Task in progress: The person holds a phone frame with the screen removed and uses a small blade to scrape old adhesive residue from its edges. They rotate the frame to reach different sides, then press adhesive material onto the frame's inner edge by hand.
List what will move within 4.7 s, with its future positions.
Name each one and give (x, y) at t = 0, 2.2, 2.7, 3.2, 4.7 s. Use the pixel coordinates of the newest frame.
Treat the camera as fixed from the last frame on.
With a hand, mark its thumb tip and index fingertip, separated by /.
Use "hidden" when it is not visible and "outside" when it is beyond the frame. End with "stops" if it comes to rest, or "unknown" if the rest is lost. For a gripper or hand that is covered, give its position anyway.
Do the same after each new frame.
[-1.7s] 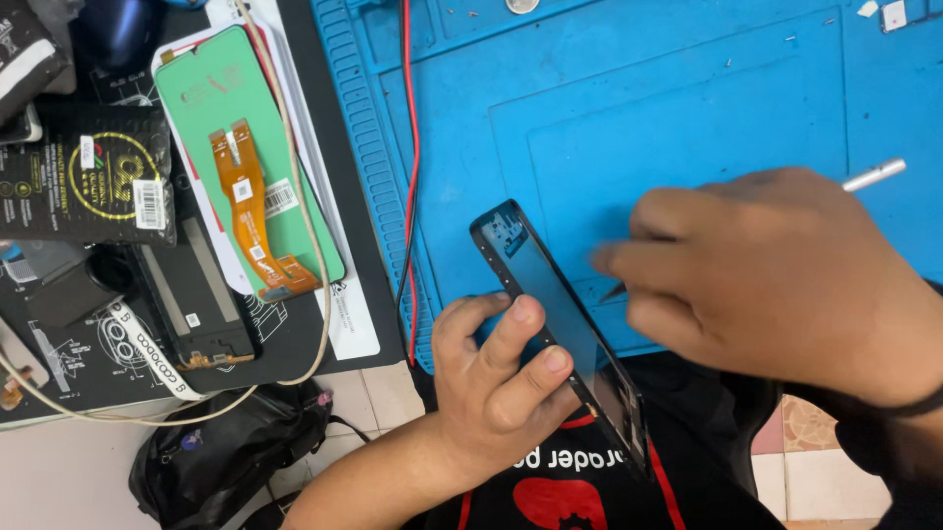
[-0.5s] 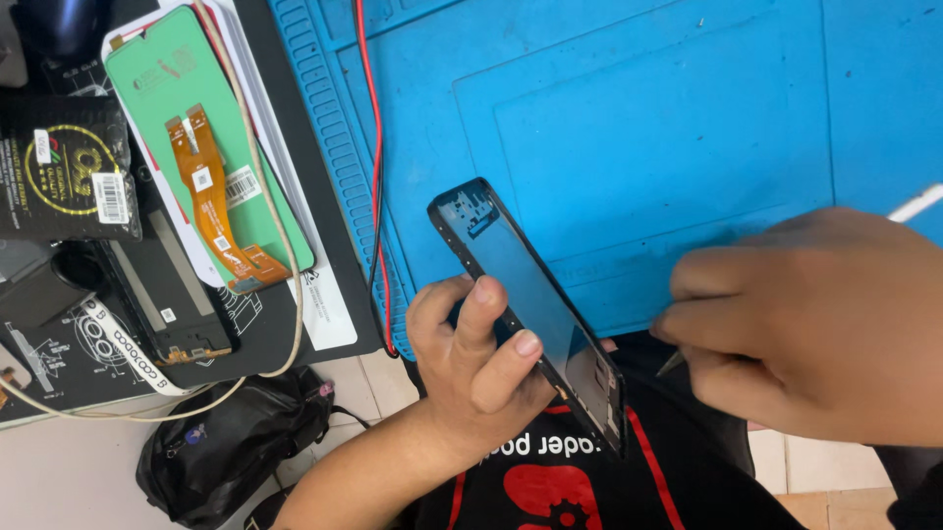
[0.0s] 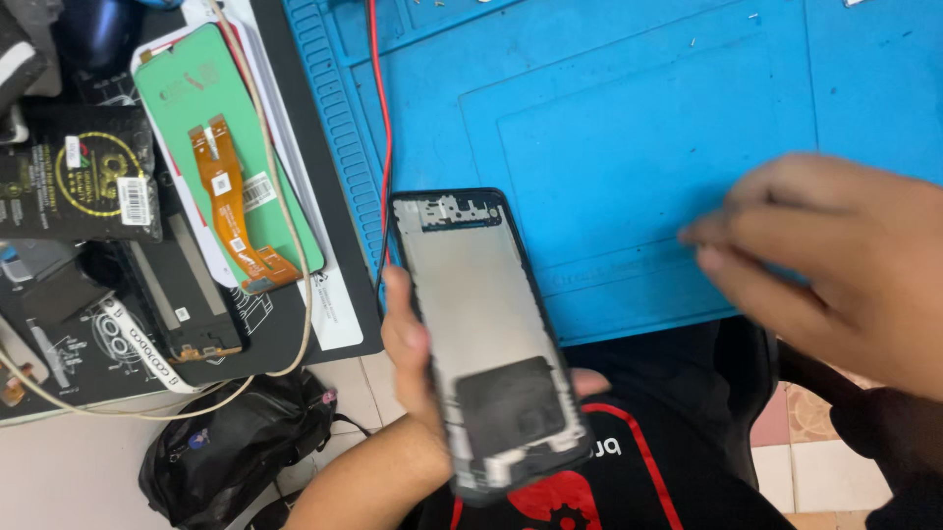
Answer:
black phone frame with silver inner plate: (486, 339) (475, 226) (483, 237) (381, 232) (280, 229)
black and green cleaning brush: hidden (850, 170) (435, 261) (461, 327) (563, 340)
left hand: (600, 370)/(445, 322) (375, 231)/(507, 158) (396, 244)/(513, 202) (265, 259)/(414, 173) (178, 314)/(291, 143)
right hand: (713, 270)/(698, 249) (778, 237)/(779, 170) (525, 316)/(435, 259) (541, 370)/(455, 326) (604, 368)/(528, 344)

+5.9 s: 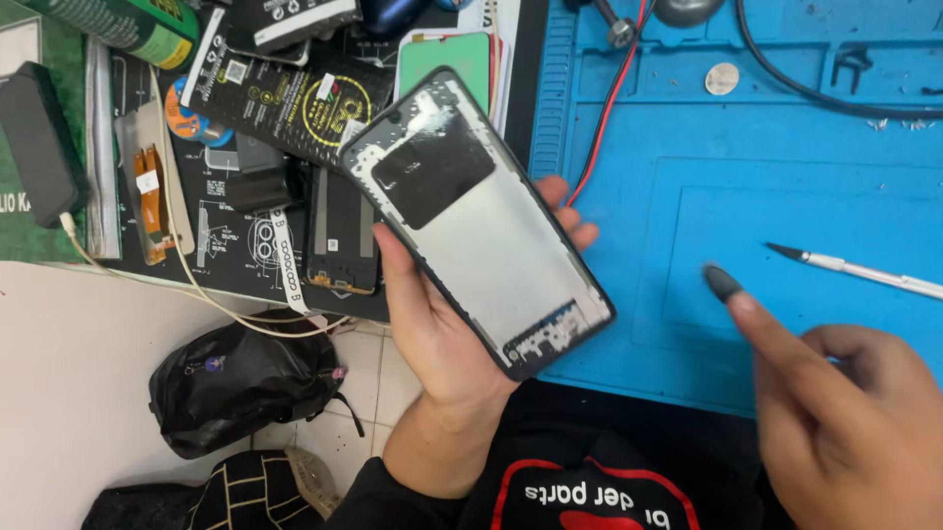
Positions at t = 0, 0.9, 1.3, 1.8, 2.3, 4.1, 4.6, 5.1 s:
black phone frame with silver inner plate: (476, 224) (519, 253) (527, 257) (537, 262) (582, 291) (609, 317) (643, 340) (608, 337)
silver craft knife: (869, 274) (869, 274) (869, 274) (869, 274) (869, 274) (869, 274) (848, 270) outside
left hand: (376, 230)/(506, 170) (411, 242)/(552, 189) (417, 242)/(565, 193) (429, 240)/(586, 199) (483, 259)/(643, 242) (606, 392)/(618, 239) (635, 425)/(599, 270) (672, 414)/(575, 291)
right hand: (757, 363)/(740, 312) (748, 364)/(736, 315) (748, 363)/(738, 311) (746, 362)/(736, 313) (761, 363)/(759, 309) outside (868, 280)/(872, 254) (936, 346)/(910, 333)

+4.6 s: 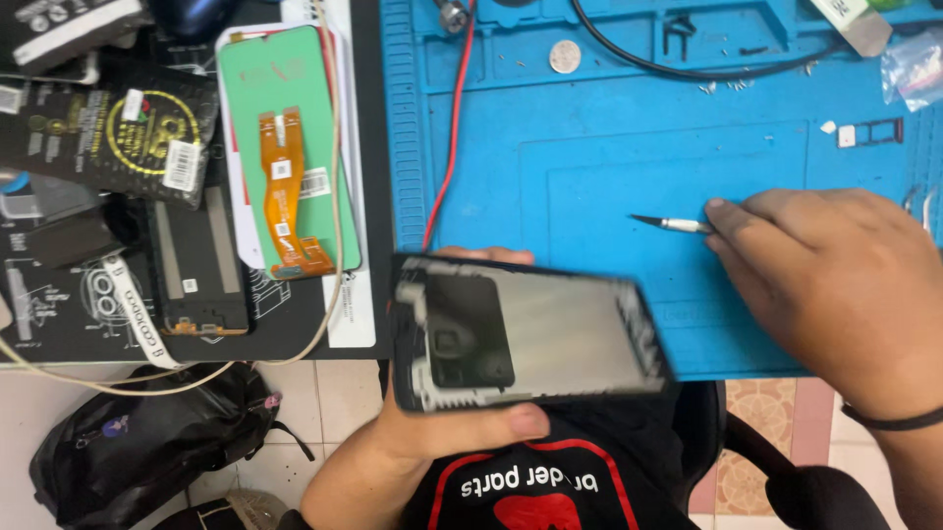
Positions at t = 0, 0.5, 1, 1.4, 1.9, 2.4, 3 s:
black phone frame with silver inner plate: (528, 333) (489, 340) (588, 295) (597, 275) (592, 278) (582, 281) (580, 277)
silver craft knife: (701, 227) (818, 264) (671, 247) (669, 247) (644, 236) (619, 225) (740, 241)
left hand: (530, 419)/(478, 268) (563, 400)/(445, 301) (622, 443)/(553, 355) (574, 439)/(512, 309) (563, 307)/(457, 193) (558, 274)/(466, 174) (553, 280)/(464, 179)
right hand: (714, 235)/(713, 212) (771, 287)/(753, 276) (633, 293)/(626, 229) (649, 273)/(649, 211) (582, 226)/(591, 218) (534, 202)/(575, 214) (530, 217)/(576, 232)

